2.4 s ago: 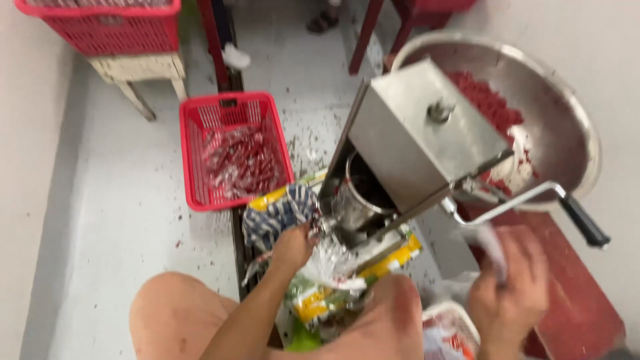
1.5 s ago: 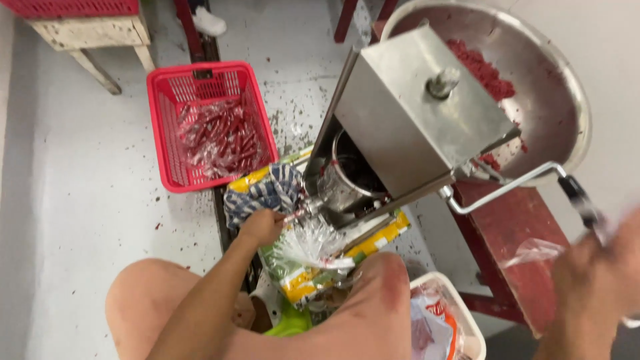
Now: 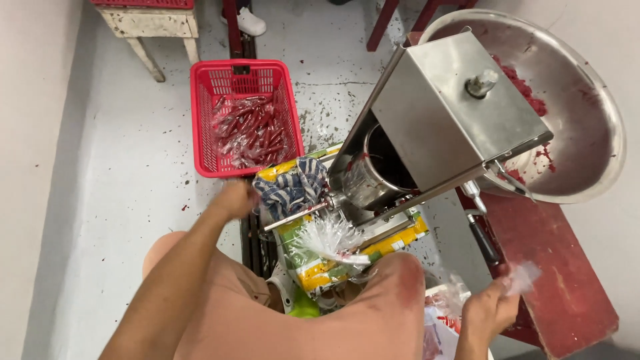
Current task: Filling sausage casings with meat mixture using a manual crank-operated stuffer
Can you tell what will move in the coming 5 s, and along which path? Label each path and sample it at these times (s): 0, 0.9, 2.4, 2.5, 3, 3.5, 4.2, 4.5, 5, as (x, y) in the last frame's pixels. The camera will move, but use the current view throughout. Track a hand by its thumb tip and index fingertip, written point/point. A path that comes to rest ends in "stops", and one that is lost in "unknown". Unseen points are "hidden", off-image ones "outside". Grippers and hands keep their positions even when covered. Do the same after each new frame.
metal crank handle with black grip: (474, 220) (474, 220) (474, 220) (474, 220) (474, 220) (417, 248) (413, 255) (435, 233) (435, 233)
bunch of clear plastic casings: (505, 288) (332, 301) (302, 339) (301, 338) (359, 300) (412, 327) (411, 330) (426, 329) (334, 295)
clear sausage casing: hidden hidden (263, 232) (263, 231) (317, 206) (312, 212) (300, 216) (264, 230) hidden
left hand: (254, 199)/(258, 204) (326, 275)/(337, 287) (267, 235)/(264, 229) (270, 234)/(267, 228) (319, 216)/(315, 205) (308, 217)/(309, 216) (299, 224)/(293, 217) (264, 229)/(259, 238) (323, 244)/(327, 252)
right hand: (499, 276)/(491, 269) (330, 287)/(315, 311) (289, 328)/(297, 348) (289, 328)/(297, 347) (384, 289)/(408, 278) (399, 301)/(404, 315) (405, 318)/(396, 323) (432, 312)/(438, 297) (328, 284)/(321, 293)

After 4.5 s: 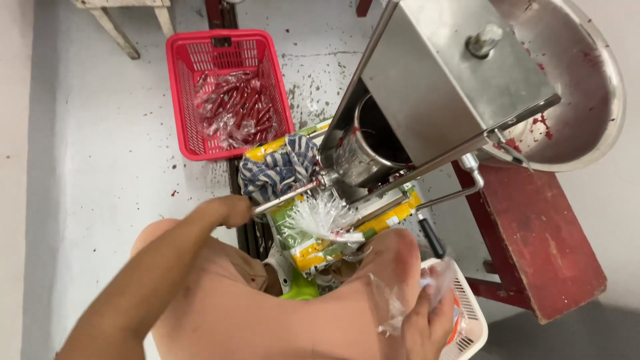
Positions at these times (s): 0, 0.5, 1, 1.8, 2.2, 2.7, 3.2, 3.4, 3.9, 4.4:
bunch of clear plastic casings: (420, 300) (327, 273) (315, 282) (288, 312) stops
left hand: (253, 210)/(248, 220) (312, 223)/(318, 231) (308, 255)/(315, 264) (243, 210)/(235, 206) (235, 217)/(238, 211) (254, 217)/(248, 213) (250, 215)/(247, 213) (254, 217)/(251, 212) (249, 215)/(243, 215) (258, 219)/(250, 211)
right hand: (426, 283)/(431, 268) (320, 262)/(314, 272) (310, 269)/(299, 284) (278, 314)/(284, 333) (278, 313)/(286, 332) stops

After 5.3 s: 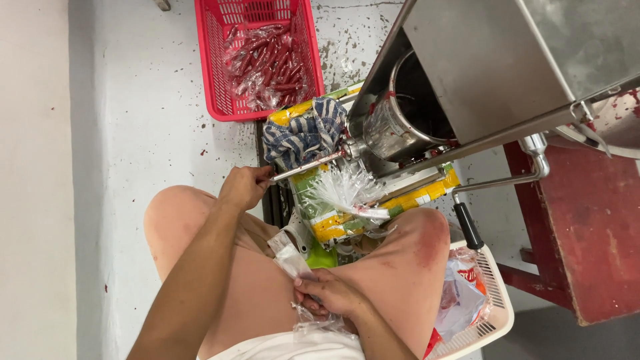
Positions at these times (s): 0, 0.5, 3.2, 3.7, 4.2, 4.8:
metal crank handle with black grip: (466, 188) (466, 188) (473, 213) (467, 204) stops
bunch of clear plastic casings: (304, 280) (302, 276) (451, 283) (423, 286) (399, 289) (336, 273)
clear sausage casing: (272, 179) (274, 178) (267, 178) (264, 75) hidden hidden
left hand: (266, 181)/(270, 169) (274, 183)/(274, 165) (275, 178)/(262, 188) (274, 88)/(242, 59) (313, 217)/(327, 209) (281, 215)/(308, 207)
right hand: (293, 282)/(302, 298) (293, 281)/(303, 297) (455, 292)/(445, 271) unknown

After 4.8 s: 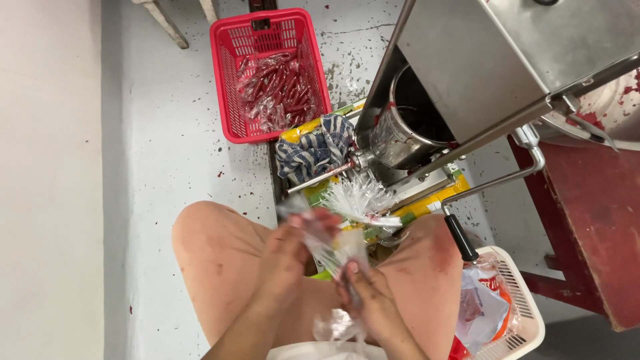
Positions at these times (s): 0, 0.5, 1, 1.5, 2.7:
bunch of clear plastic casings: (350, 275) (385, 268) (423, 260) (462, 252) (455, 254)
clear sausage casing: (305, 220) (254, 226) (261, 225) (285, 199) (277, 196)
left hand: (295, 218)/(320, 211) (227, 219)/(252, 205) (243, 213)/(261, 203) (289, 197)/(287, 198) (279, 202)/(273, 202)

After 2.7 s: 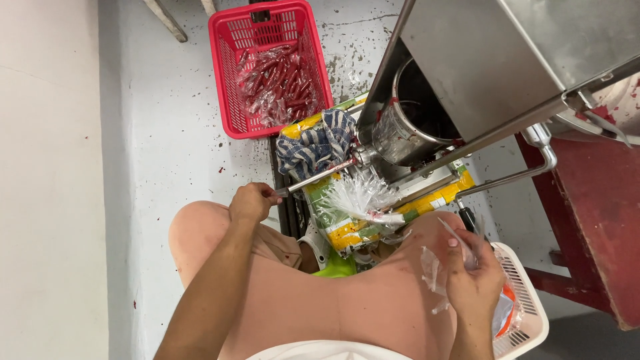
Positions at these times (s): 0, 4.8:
clear sausage casing: (279, 193) (260, 66)
left hand: (281, 199)/(275, 199) (267, 95)/(253, 74)

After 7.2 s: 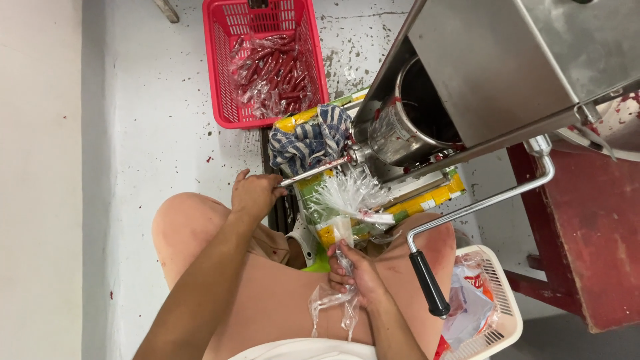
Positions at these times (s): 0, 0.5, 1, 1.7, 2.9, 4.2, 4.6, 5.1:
metal crank handle with black grip: (440, 220) (442, 219) (435, 221) (435, 223) (588, 173) (598, 149) stops
bunch of clear plastic casings: (343, 265) (442, 279) (436, 285) (438, 287) (629, 180) (426, 253) (345, 246) (362, 253)
clear sausage casing: (280, 185) (285, 184) (282, 185) (296, 184) (335, 164) (261, 65) hidden hidden
left hand: (284, 192)/(280, 184) (282, 194)/(291, 172) (287, 190)/(278, 187) (298, 188)/(287, 191) (334, 169)/(327, 178) (308, 115)/(284, 87) (346, 227)/(346, 193) (279, 182)/(271, 182)
right hand: (342, 242)/(332, 255) (451, 273)/(410, 272) (443, 275)/(404, 270) (437, 276)/(403, 275) (598, 212)/(620, 212) (433, 239)/(451, 223) (347, 230)/(336, 235) (362, 235)/(350, 242)

